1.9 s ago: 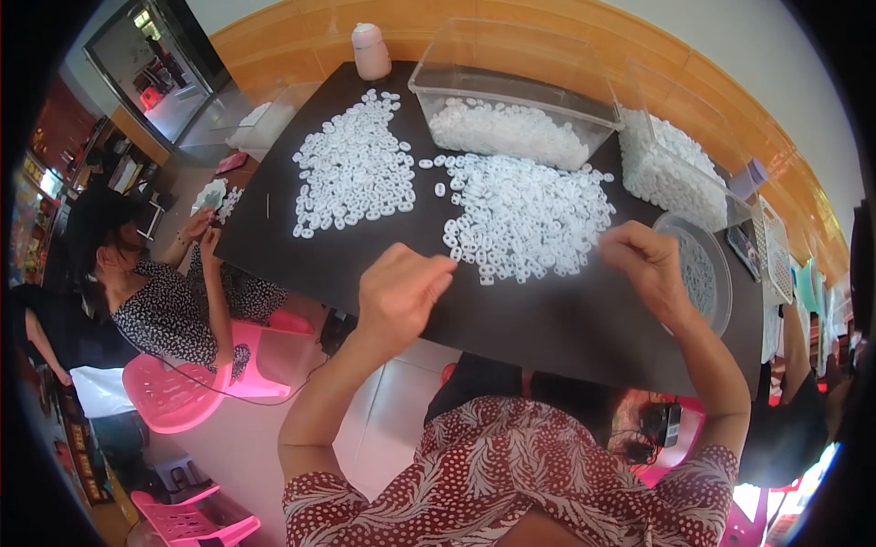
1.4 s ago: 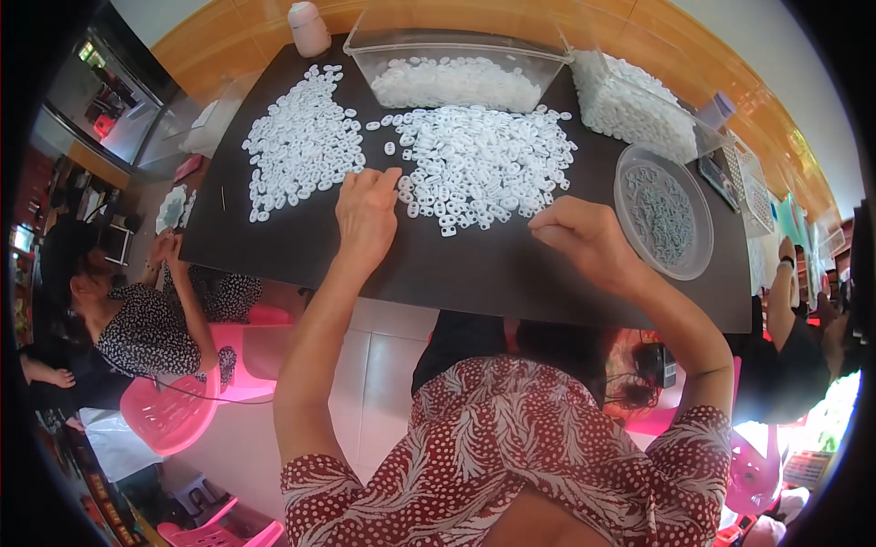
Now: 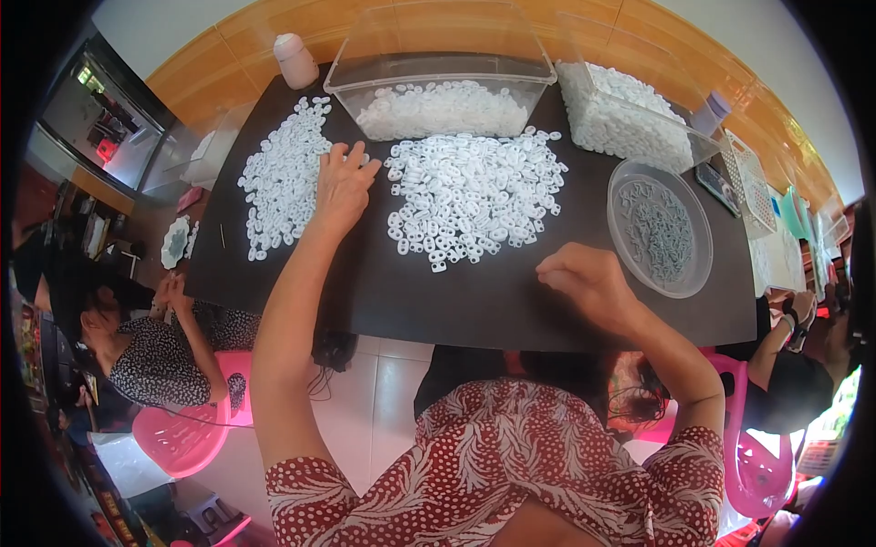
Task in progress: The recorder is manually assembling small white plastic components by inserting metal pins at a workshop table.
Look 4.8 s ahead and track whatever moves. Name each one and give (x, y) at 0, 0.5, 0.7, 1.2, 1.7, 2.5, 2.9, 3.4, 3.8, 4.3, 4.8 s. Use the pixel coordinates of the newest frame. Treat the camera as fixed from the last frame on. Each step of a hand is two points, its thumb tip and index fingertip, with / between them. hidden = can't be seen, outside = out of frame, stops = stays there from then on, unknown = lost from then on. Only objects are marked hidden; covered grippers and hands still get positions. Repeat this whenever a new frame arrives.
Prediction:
clear plastic bin of white parts: (441, 79) (441, 79) (441, 79) (441, 79) (437, 73) (425, 41) (433, 42) (435, 48) (437, 62) (441, 78) (441, 78)
left hand: (362, 175)/(373, 158) (391, 189)/(402, 174) (379, 182)/(387, 161) (342, 68)/(328, 91) (345, 87)/(342, 101) (355, 101)/(340, 77) (360, 116)/(353, 85) (363, 117)/(354, 112) (352, 115)/(346, 115) (402, 273)/(405, 259) (437, 270)/(438, 267)

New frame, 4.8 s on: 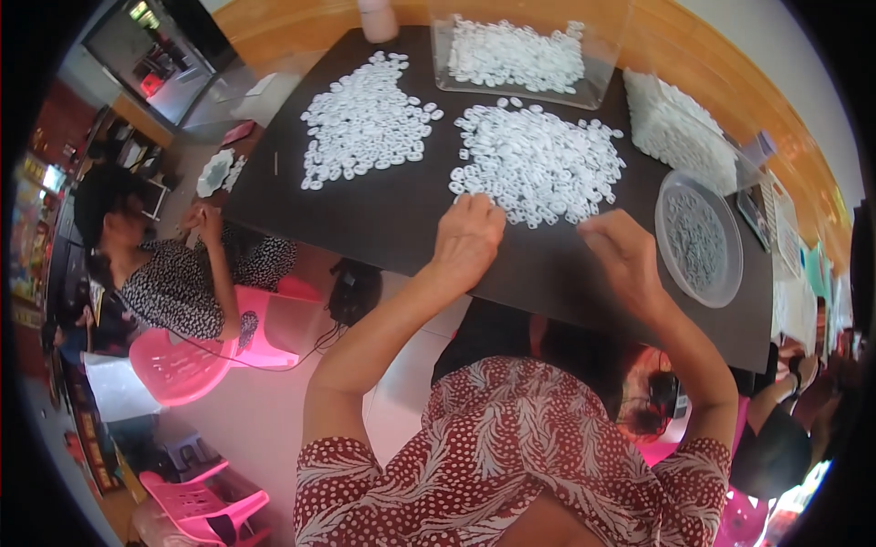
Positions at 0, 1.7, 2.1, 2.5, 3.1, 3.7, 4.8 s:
left hand: (490, 229)/(492, 225) (539, 259)/(540, 260) (540, 255)/(540, 257) (550, 262)/(548, 263) (541, 275)/(539, 273) (529, 275)/(524, 271) (541, 277)/(540, 275)
right hand: (593, 237)/(591, 230) (555, 271)/(551, 274) (557, 273)/(555, 261) (606, 261)/(606, 253) (683, 241)/(682, 237) (681, 209)/(679, 208) (651, 224)/(653, 221)

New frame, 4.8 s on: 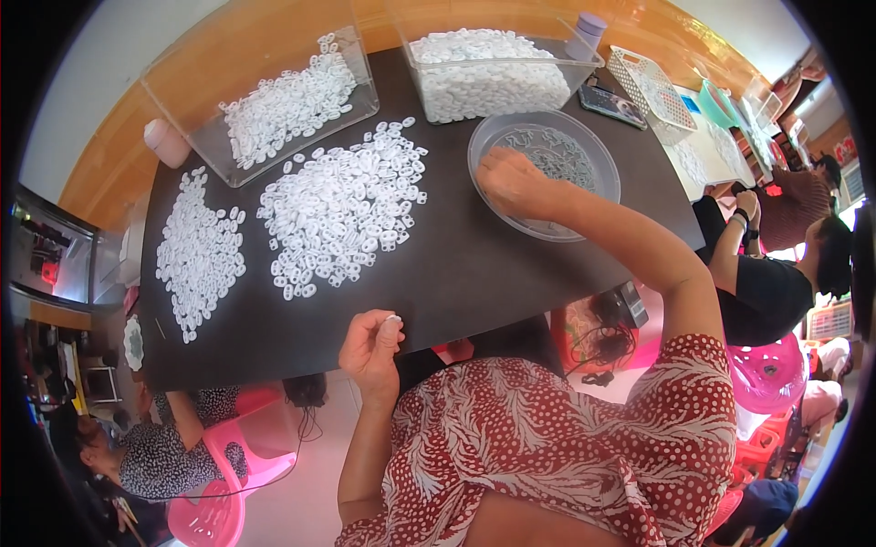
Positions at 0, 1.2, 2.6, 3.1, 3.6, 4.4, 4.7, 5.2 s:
right hand: (492, 189)/(494, 184) (501, 178)/(505, 175) (407, 312)/(406, 303) (408, 319)/(405, 307) (407, 321)/(405, 310) (402, 320)/(403, 315) stops

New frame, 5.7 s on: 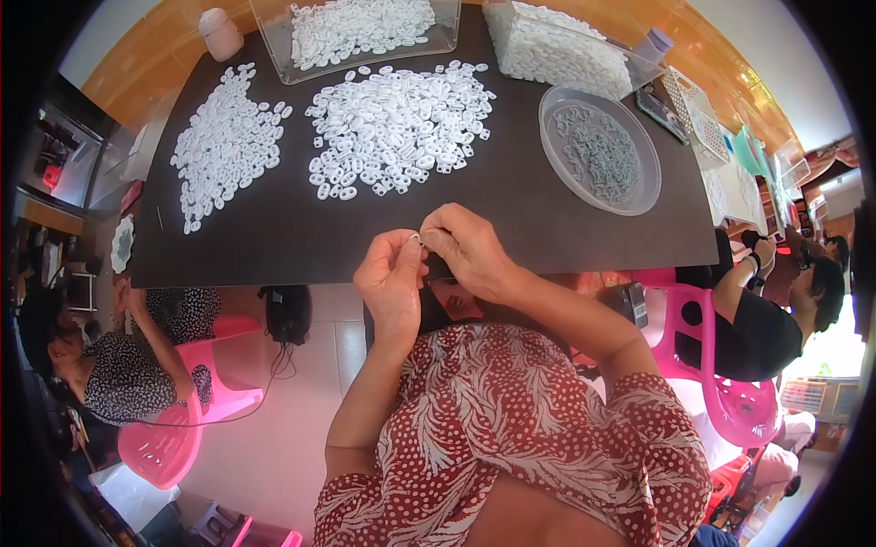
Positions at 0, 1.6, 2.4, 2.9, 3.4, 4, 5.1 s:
white oval plastic cover piece: hidden hidden (425, 215) (422, 223) (416, 226) (416, 234) (419, 242)
left hand: (413, 236)/(417, 236) (406, 239)/(408, 234) (413, 238)/(411, 226) (415, 242)/(412, 234) (412, 244)/(403, 225) (417, 245)/(406, 222) (407, 246)/(410, 226)
right hand: (429, 235)/(431, 233) (418, 178)/(415, 169) (433, 214)/(425, 208) (431, 220)/(424, 216) (427, 223)/(421, 221) (427, 231)/(421, 230) (433, 250)/(427, 228)

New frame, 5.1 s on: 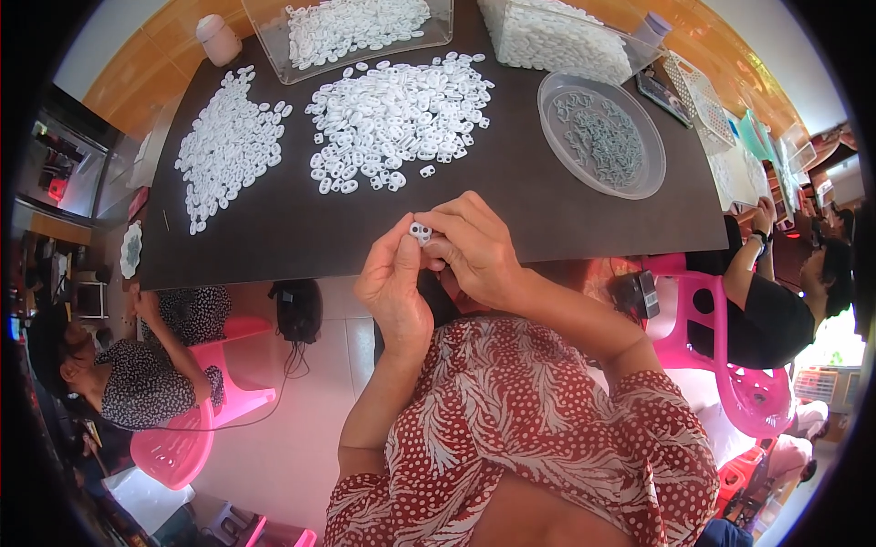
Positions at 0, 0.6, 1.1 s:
left hand: (408, 236)/(411, 216) (420, 247)/(419, 227) (423, 246)/(423, 229)

